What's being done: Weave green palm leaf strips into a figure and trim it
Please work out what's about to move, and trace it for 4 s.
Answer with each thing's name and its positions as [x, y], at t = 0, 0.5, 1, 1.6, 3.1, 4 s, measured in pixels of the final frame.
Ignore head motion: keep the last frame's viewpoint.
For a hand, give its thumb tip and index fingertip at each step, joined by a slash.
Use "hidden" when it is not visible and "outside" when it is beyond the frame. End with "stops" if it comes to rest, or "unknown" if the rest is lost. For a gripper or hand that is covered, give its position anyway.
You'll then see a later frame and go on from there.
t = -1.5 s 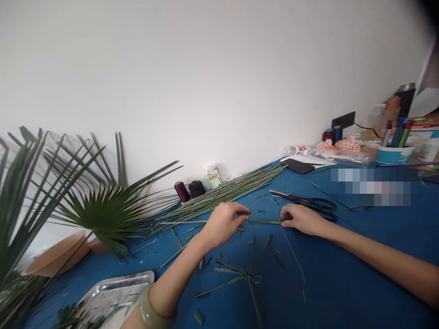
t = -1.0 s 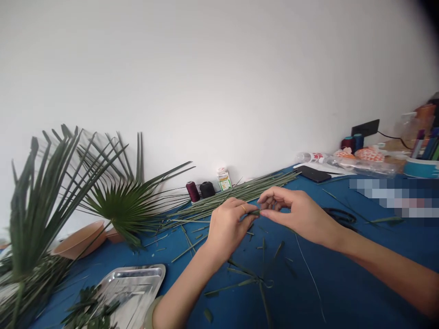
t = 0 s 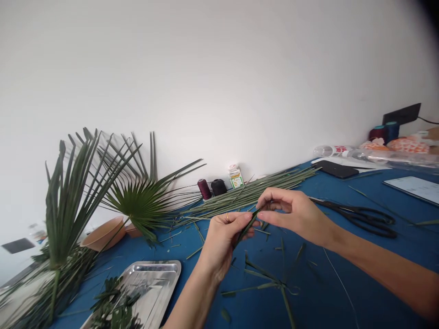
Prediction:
short green palm leaf piece: [246, 228] [256, 232] [263, 242] [266, 252] [254, 240] [242, 220]
left hand: [253, 213]/[257, 218] [255, 215]/[251, 211] [257, 227]/[259, 227] [259, 230]/[264, 230] [244, 214]/[243, 214] [231, 209]/[228, 210]
right hand: [260, 212]/[260, 212] [261, 211]/[257, 216] [264, 224]/[263, 233] [268, 227]/[270, 238] [247, 216]/[239, 214] [252, 226]/[242, 225]

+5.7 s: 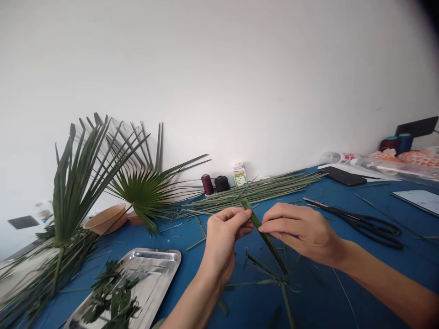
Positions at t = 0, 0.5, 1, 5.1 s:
short green palm leaf piece: [264, 235] [259, 217] [261, 219] [264, 236]
left hand: [254, 208]/[250, 213] [260, 215]/[258, 215] [262, 215]/[261, 211] [267, 224]/[262, 223]
right hand: [272, 228]/[259, 233] [266, 222]/[269, 234] [272, 222]/[277, 234] unknown

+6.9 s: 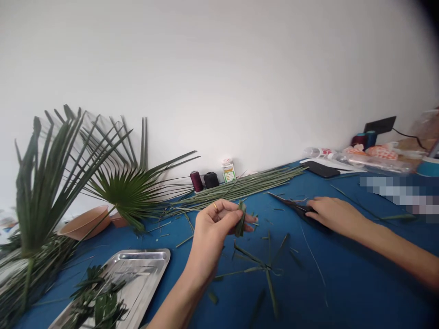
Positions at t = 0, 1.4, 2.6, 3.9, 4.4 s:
short green palm leaf piece: [241, 220] [266, 233] [281, 209] [276, 221] [268, 218]
black scissors: [299, 208] [320, 213] stops
woven palm leaf figure: [265, 267] [265, 267] [265, 267] [266, 221] [266, 230]
left hand: [244, 209]/[241, 212] [255, 230]/[267, 220] [261, 246]/[265, 242] [247, 211]/[263, 217] [266, 229]/[283, 237]
right hand: [304, 209]/[305, 211] [268, 218]/[258, 213] [284, 207]/[278, 210] [277, 217]/[264, 215] [278, 225]/[270, 232]

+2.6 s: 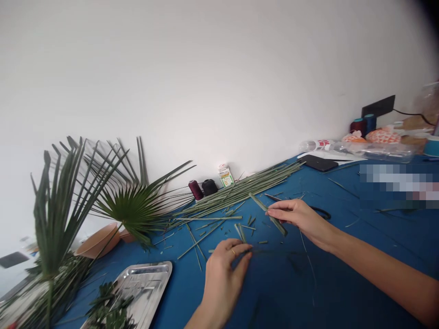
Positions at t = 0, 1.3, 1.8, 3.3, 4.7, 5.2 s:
short green palm leaf piece: [268, 213] [257, 228] [249, 226] hidden hidden hidden
woven palm leaf figure: [254, 253] [250, 228] [249, 238] [247, 250] [235, 246] [231, 239]
left hand: [249, 253]/[255, 248] [230, 220]/[246, 225] [247, 237]/[264, 244] [257, 255]/[257, 246] [245, 256]/[245, 254] [243, 248]/[241, 248]
right hand: [268, 211]/[265, 214] [257, 224]/[247, 222] [258, 233]/[252, 240] [252, 246]/[263, 262] [248, 245]/[241, 247] [238, 237]/[242, 246]

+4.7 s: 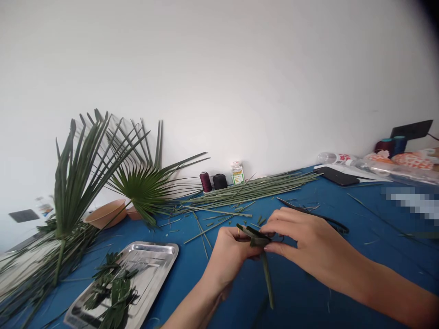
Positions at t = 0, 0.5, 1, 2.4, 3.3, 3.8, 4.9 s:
woven palm leaf figure: [258, 239] [255, 231] [253, 229] [281, 264] [276, 245] [264, 243] [268, 243]
left hand: [270, 249]/[271, 247] [270, 241]/[266, 241] [260, 227]/[258, 229] [258, 233]/[272, 247] [279, 254]/[277, 258] [264, 245]/[271, 243] [278, 245]/[274, 253]
right hand: [271, 240]/[264, 240] [264, 230]/[265, 239] [269, 210]/[264, 202] [294, 251]/[288, 268] [277, 242]/[279, 246] [268, 234]/[268, 239] [272, 230]/[276, 243]

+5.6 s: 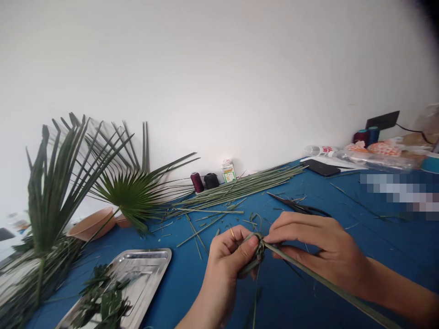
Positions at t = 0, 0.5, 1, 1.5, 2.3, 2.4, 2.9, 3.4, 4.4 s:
woven palm leaf figure: [259, 248] [256, 243] [259, 242] [260, 246] [262, 252] [262, 254] [258, 257] [259, 255] [253, 257]
left hand: [260, 233]/[256, 252] [257, 231]/[254, 248] [259, 234]/[256, 251] [265, 245]/[262, 269] [267, 255]/[271, 283] [267, 254]/[267, 286] [262, 259]/[246, 285] [262, 258]/[261, 291] [261, 259]/[255, 280]
right hand: [278, 246]/[267, 247] [269, 233]/[265, 239] [268, 227]/[266, 232] [263, 232]/[260, 237] [266, 238]/[264, 242] [270, 240]/[267, 242] [281, 258]/[271, 271] [276, 247]/[272, 252] [295, 281]/[271, 279]

